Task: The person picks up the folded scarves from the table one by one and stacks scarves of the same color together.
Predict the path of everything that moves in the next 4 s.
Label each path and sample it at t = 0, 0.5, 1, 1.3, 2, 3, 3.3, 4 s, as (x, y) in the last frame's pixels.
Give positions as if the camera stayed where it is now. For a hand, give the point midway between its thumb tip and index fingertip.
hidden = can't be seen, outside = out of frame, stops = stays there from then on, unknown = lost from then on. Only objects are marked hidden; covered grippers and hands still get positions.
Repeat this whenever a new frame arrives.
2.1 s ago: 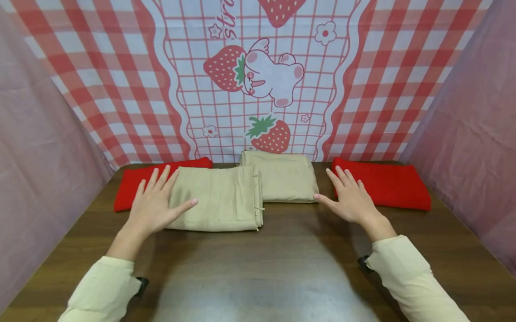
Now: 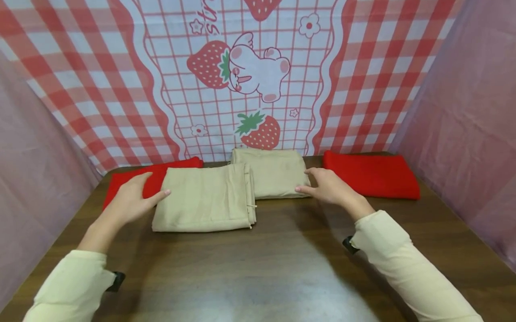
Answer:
left hand: (167, 181) (168, 186) (165, 185) (163, 186) (171, 193) (169, 188) (167, 190) (169, 193)
right hand: (305, 180) (302, 179) (297, 181) (294, 182) (288, 186) (278, 189) (273, 190) (269, 189)

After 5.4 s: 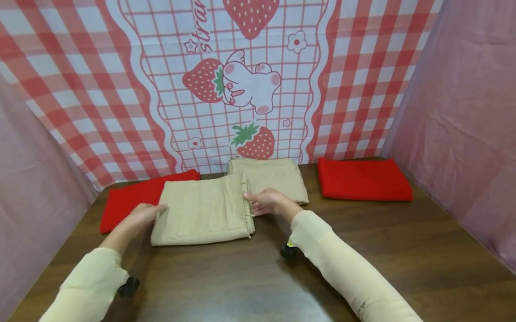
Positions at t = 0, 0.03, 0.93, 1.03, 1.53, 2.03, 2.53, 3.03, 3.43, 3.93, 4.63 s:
right hand: (252, 198) (252, 198) (248, 201) (246, 201) (241, 201) (243, 201) (242, 200) (243, 203) (244, 202) stops

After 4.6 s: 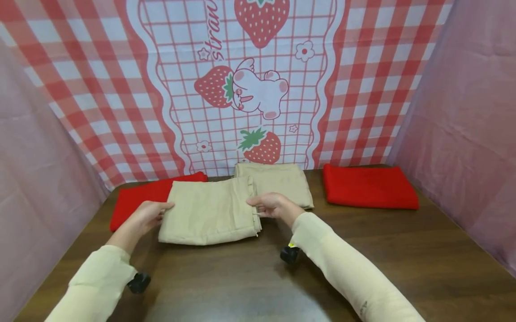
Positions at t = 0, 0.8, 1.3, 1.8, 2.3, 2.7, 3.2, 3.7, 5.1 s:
folded beige scarf: (211, 211) (218, 212) (222, 210) (232, 210) (239, 208) (244, 208) (250, 207) (258, 209) (274, 220)
left hand: (181, 205) (186, 205) (190, 201) (198, 200) (203, 199) (207, 199) (211, 199) (219, 200) (232, 211)
right hand: (254, 202) (259, 201) (264, 198) (277, 198) (285, 197) (289, 197) (295, 197) (303, 197) (319, 208)

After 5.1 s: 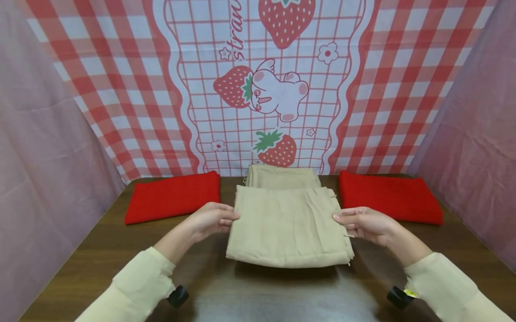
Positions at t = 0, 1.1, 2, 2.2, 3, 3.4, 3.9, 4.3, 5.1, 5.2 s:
folded beige scarf: (288, 225) (283, 233) (278, 242) (278, 245) (279, 255) (279, 257) stops
left hand: (245, 214) (240, 219) (235, 228) (235, 232) (236, 242) (236, 244) (235, 249) (233, 252) stops
right hand: (336, 216) (332, 224) (329, 234) (327, 236) (326, 245) (327, 247) (330, 251) stops

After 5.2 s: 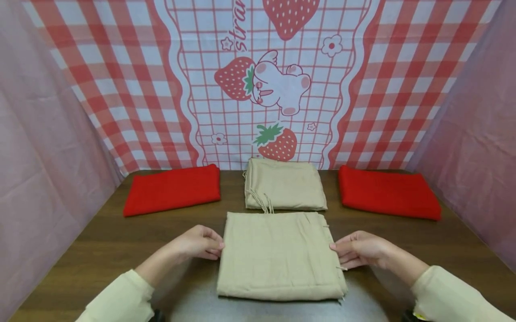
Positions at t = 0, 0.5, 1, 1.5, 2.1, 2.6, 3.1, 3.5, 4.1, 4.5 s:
left hand: (230, 246) (228, 228) (240, 214) (240, 194) (245, 181) (251, 180) (251, 176) (252, 179) stops
right hand: (331, 249) (334, 230) (333, 213) (336, 196) (336, 190) (334, 182) (331, 176) (326, 180) stops

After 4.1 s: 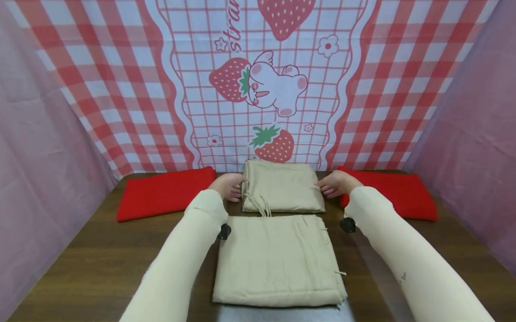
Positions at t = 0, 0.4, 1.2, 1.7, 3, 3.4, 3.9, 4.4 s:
left hand: (248, 183) (249, 183) (252, 183) (257, 180) (268, 179) (272, 182) (263, 183) (260, 182)
right hand: (322, 183) (320, 183) (319, 183) (318, 184) (304, 185) (304, 185) (306, 185) (312, 186)

